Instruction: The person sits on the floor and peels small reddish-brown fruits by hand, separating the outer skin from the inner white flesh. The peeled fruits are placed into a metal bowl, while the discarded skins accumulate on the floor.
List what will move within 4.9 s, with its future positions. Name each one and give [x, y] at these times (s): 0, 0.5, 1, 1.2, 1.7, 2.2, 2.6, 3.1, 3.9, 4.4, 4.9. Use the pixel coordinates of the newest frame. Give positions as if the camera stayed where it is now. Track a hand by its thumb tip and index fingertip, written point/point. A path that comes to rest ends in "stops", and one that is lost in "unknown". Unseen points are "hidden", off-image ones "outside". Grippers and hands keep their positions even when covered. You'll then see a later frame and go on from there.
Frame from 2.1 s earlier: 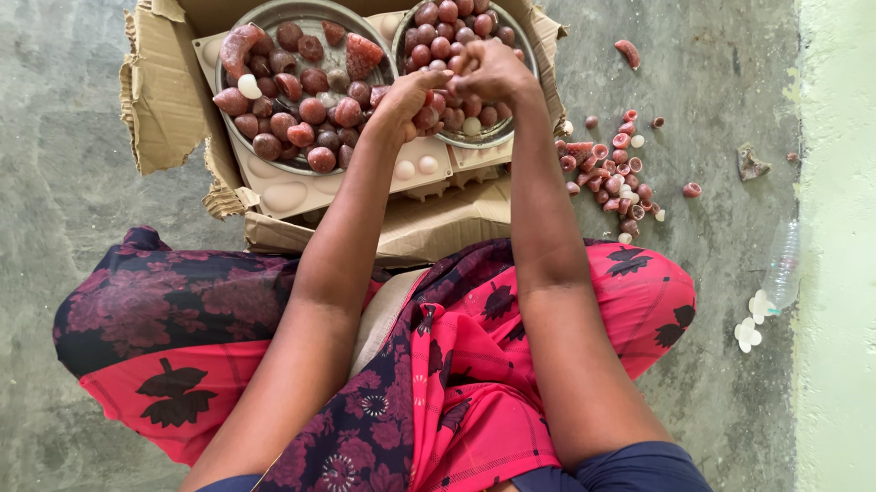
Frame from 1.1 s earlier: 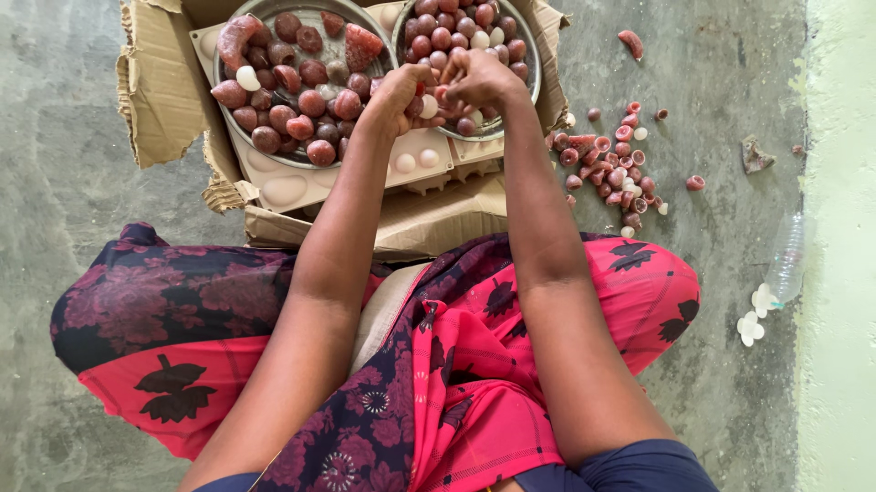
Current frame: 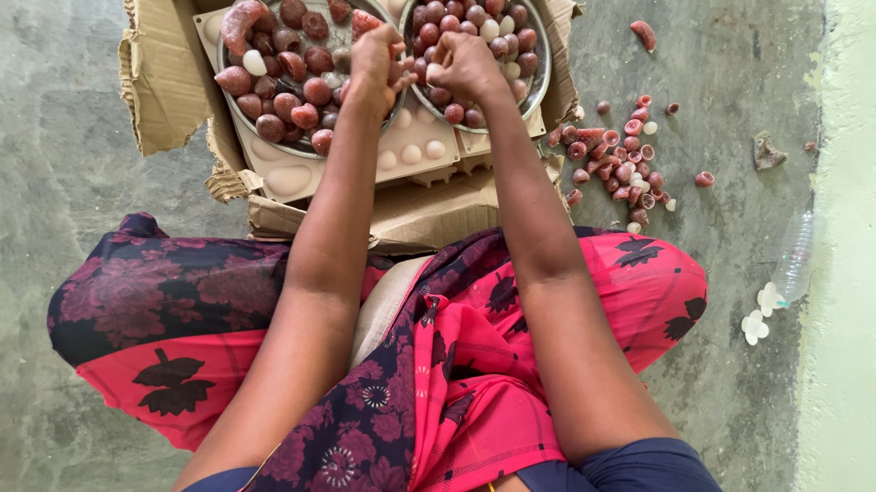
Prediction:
small white ball: [435, 74] [418, 87] stops
handful of reddish-brown round pieces: [405, 66] [402, 68] hidden hidden hidden hidden hidden [430, 45] hidden hidden hidden
left hand: [397, 38]/[395, 36] [408, 40]/[398, 35] [412, 76]/[413, 74] [416, 84]/[422, 77] [420, 83]/[419, 75] [421, 81]/[422, 80] [420, 86]/[421, 83] [412, 8]/[421, 7] [353, 19]/[344, 17] [255, 58]/[256, 54] [264, 35]/[263, 26]
right hand: [432, 74]/[435, 66] [423, 67]/[418, 39] [439, 70]/[453, 63] [440, 75]/[452, 69] [435, 75]/[450, 66] [436, 76]/[443, 57] [435, 75]/[443, 60] [441, 45]/[444, 34] [444, 40]/[450, 36] [405, 41]/[409, 34] [323, 136]/[315, 113]

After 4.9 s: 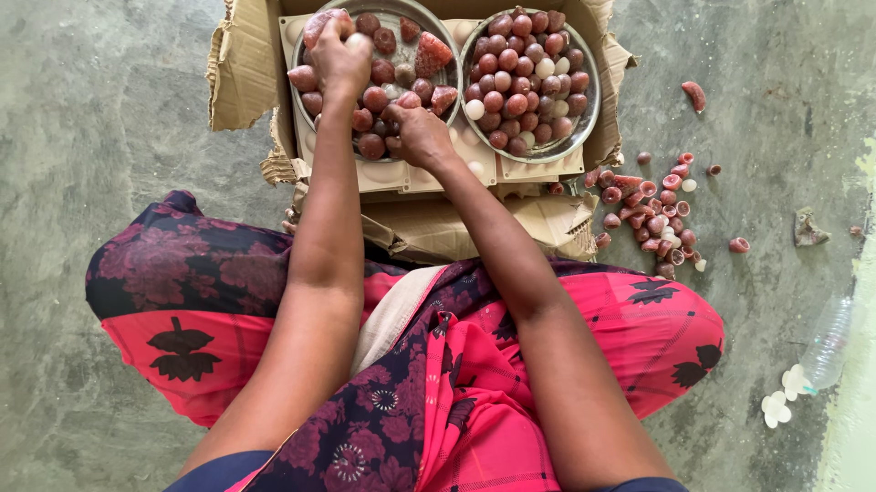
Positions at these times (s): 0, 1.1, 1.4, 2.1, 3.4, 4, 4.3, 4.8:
left hand: [357, 44]/[357, 36] [378, 69]/[383, 72] [370, 81]/[366, 73] [364, 48]/[375, 47] [395, 98]/[390, 93] [464, 91]/[442, 85] stops
right hand: [391, 141]/[388, 119] [395, 124]/[386, 107] [396, 129]/[388, 120] [387, 134]/[391, 115] [567, 141]/[568, 141] [554, 154]/[562, 146] [546, 156]/[567, 129] [550, 160]/[562, 140]

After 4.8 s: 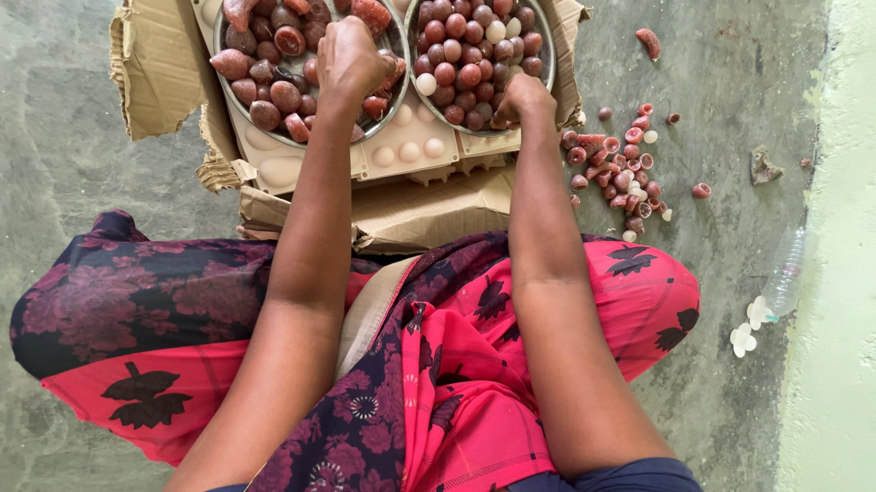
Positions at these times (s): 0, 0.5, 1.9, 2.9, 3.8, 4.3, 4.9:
right hand: [498, 126]/[509, 102] [507, 105]/[504, 118] [497, 113]/[508, 113] [519, 97]/[521, 106] [507, 106]/[523, 113] [507, 105]/[533, 109] [480, 104]/[501, 99]

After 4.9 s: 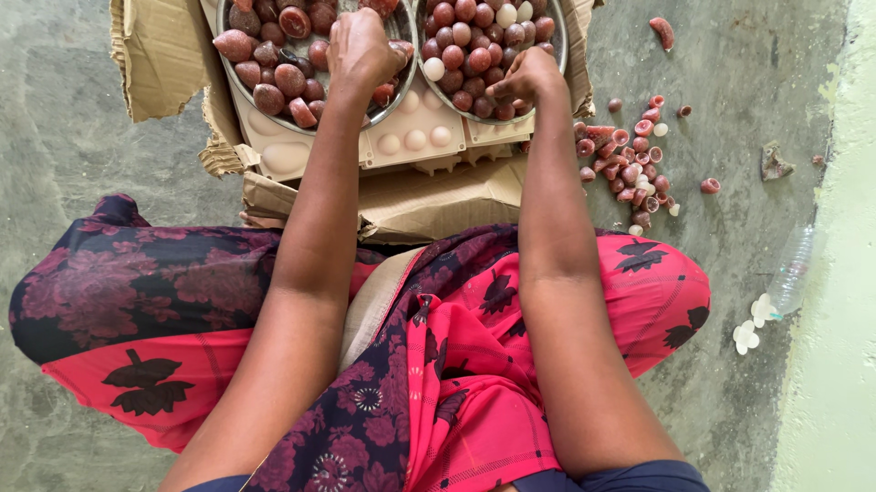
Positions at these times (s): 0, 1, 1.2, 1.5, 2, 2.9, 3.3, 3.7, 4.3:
small white ball: hidden hidden [449, 56] [461, 57] [529, 65] [528, 73] stops
left hand: [408, 51]/[379, 44] [474, 30]/[460, 57] [465, 25]/[464, 44] [469, 37]/[461, 33] [460, 15]/[446, 16] unknown
right hand: [490, 94]/[512, 89] [512, 80]/[525, 74] [504, 86]/[518, 84] [490, 52]/[489, 39] [522, 65]/[526, 53] [494, 26]/[498, 16] [388, 83]/[377, 41] [394, 84]/[386, 48] [434, 28]/[433, 28]

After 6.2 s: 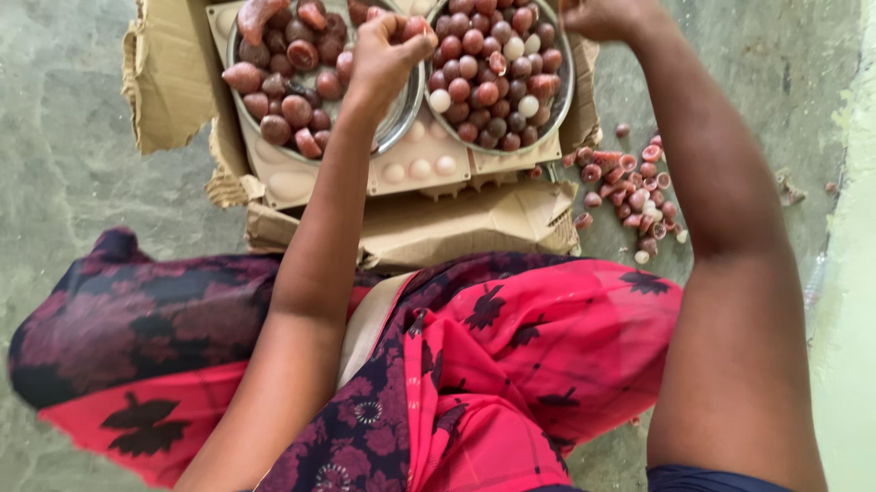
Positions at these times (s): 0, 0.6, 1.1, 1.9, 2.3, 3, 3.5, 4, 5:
greyish-white rounded piece: hidden hidden [367, 57] hidden hidden hidden hidden [370, 11] [383, 6]
left hand: [431, 35]/[427, 36] [481, 10]/[479, 16] [491, 35]/[493, 41] outside [341, 55]/[343, 35] [352, 77]/[355, 54] [347, 77]/[349, 49] [389, 33]/outside [397, 23]/outside
right hand: [561, 25]/[566, 8] [585, 48]/[592, 52] [535, 49]/[533, 13] [562, 24]/[568, 18] [471, 23]/[463, 11] [445, 38]/[444, 31] [568, 38]/[561, 19] [561, 25]/[563, 24] [530, 56]/[537, 17]

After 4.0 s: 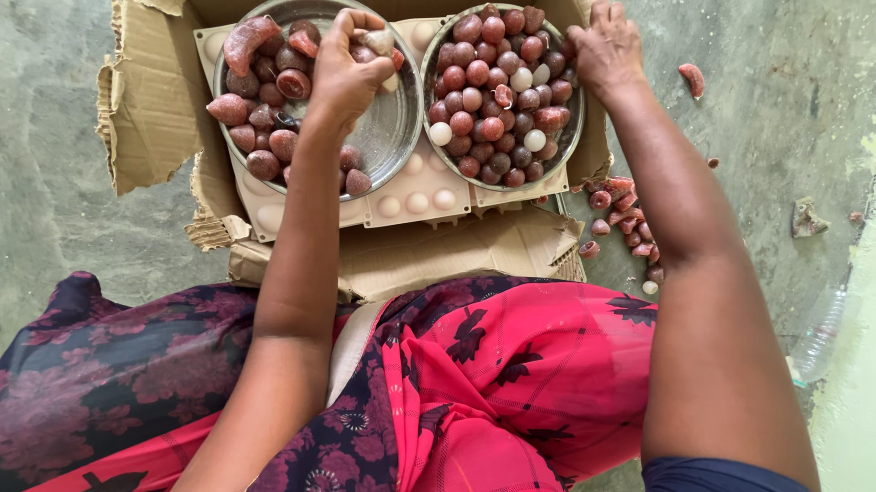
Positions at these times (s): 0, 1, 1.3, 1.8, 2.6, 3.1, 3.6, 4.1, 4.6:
red strawberry-shaped piece: [394, 59] [394, 59] [394, 59] [394, 59] [394, 59] [394, 59] [394, 59] [377, 80] [413, 71]
curved red piece: [248, 40] [248, 40] [248, 40] [248, 40] [248, 40] [248, 40] [243, 57] [281, 49] [295, 49]
greyish-white rounded piece: [375, 41] [389, 35] [421, 49] [424, 53] [524, 87] [523, 88] [522, 89] [521, 90] hidden
left hand: [395, 63]/[382, 27] [404, 51]/[388, 25] [437, 61]/[422, 39] [430, 53]/[423, 47] [441, 50]/[443, 60] [432, 37]/[460, 40] [333, 43]/[298, 26] [344, 105]/[340, 43] [344, 109]/[359, 55]
right hand: [576, 48]/[577, 46] [543, 81]/[551, 41] [456, 86]/[464, 63] [531, 68]/[537, 55] [526, 102]/[530, 70] [462, 92]/[452, 58] [496, 65]/[497, 28] [418, 87]/[366, 63] [424, 80]/[413, 35]

